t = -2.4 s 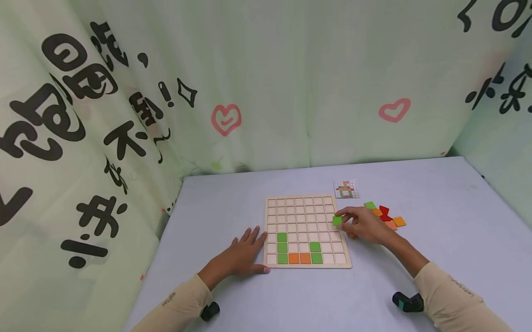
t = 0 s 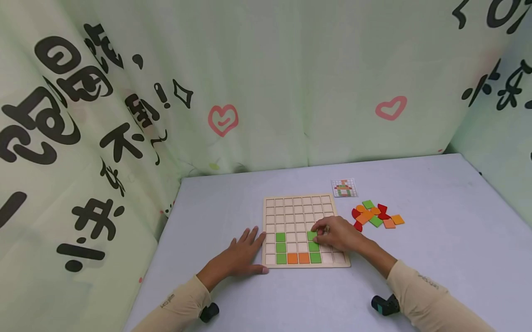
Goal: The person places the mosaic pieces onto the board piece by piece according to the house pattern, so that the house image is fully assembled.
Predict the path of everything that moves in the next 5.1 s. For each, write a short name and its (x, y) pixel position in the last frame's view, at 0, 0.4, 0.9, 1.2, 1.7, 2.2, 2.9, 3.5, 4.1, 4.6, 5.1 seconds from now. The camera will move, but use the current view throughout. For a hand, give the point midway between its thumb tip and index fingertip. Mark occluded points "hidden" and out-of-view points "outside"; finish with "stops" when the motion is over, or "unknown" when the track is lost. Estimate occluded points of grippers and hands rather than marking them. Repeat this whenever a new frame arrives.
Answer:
right hand: (318, 234) (318, 233) (318, 234) (318, 234) (321, 233) (340, 222) (358, 213) (357, 211) (354, 211) (353, 211) (348, 210)

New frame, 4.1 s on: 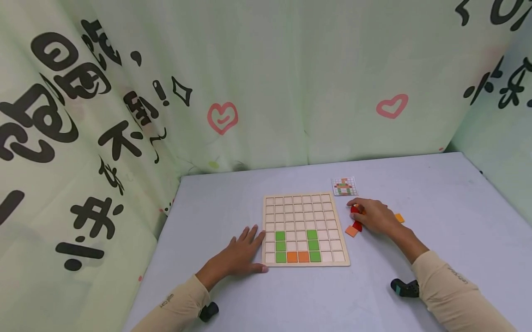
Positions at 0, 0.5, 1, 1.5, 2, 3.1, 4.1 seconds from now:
red quarter-circle tile: (354, 209) (354, 210) (346, 210) (336, 209) (316, 216) (278, 222) (270, 227)
right hand: (354, 210) (353, 210) (348, 209) (338, 209) (321, 215) (285, 221) (278, 225)

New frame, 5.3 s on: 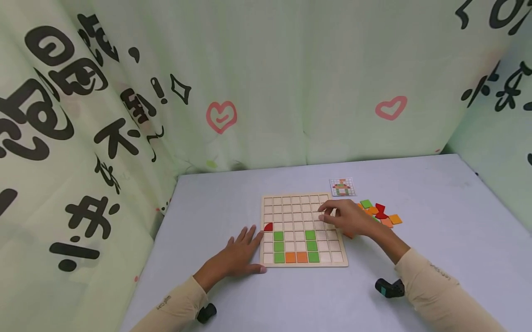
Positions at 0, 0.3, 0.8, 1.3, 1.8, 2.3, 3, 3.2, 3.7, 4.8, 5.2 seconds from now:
yellow-orange square tile: (395, 219) (395, 219) (395, 219) (395, 219) (395, 219) (395, 219) (395, 218) (395, 218) (394, 217) (373, 210) (355, 210)
right hand: (325, 215) (345, 211) (363, 212) (375, 215) (382, 217) (397, 217) (397, 217) (397, 217) (395, 217) (375, 211) (359, 211)

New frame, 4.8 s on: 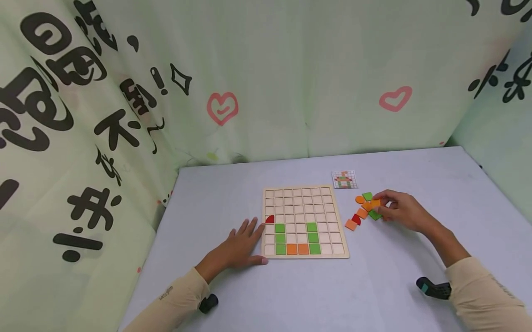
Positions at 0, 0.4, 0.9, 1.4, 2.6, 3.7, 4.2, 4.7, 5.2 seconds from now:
yellow-orange square tile: (376, 204) (357, 204) (331, 209) (311, 212) (286, 218) (279, 219) stops
right hand: (377, 204) (361, 205) (338, 209) (319, 211) (293, 217) (287, 217) (288, 217) (295, 216) (339, 207)

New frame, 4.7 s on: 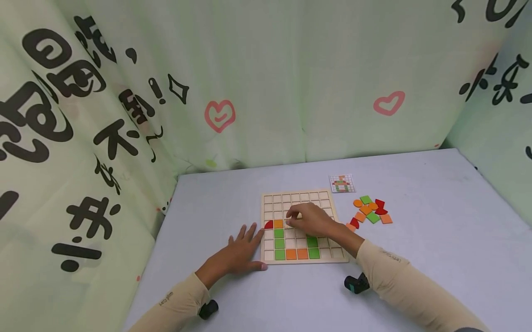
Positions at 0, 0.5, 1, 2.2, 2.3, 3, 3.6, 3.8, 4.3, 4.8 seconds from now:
orange square tile: (386, 219) hidden hidden (385, 218) (385, 218) (383, 219) (367, 215) (360, 215) (337, 217) (323, 217)
right hand: (293, 220) (337, 210) (381, 209) (389, 217) (389, 217) (384, 218) (371, 215) (363, 215) (344, 217) (331, 216)

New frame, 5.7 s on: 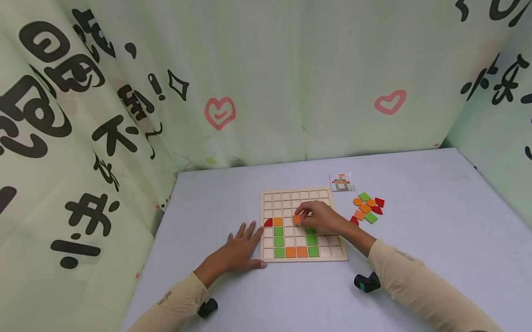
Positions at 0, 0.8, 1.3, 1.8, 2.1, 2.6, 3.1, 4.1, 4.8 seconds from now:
right hand: (303, 219) (294, 220) (294, 221) (294, 221) (295, 220) (322, 212) (351, 219) (353, 226) (350, 224)

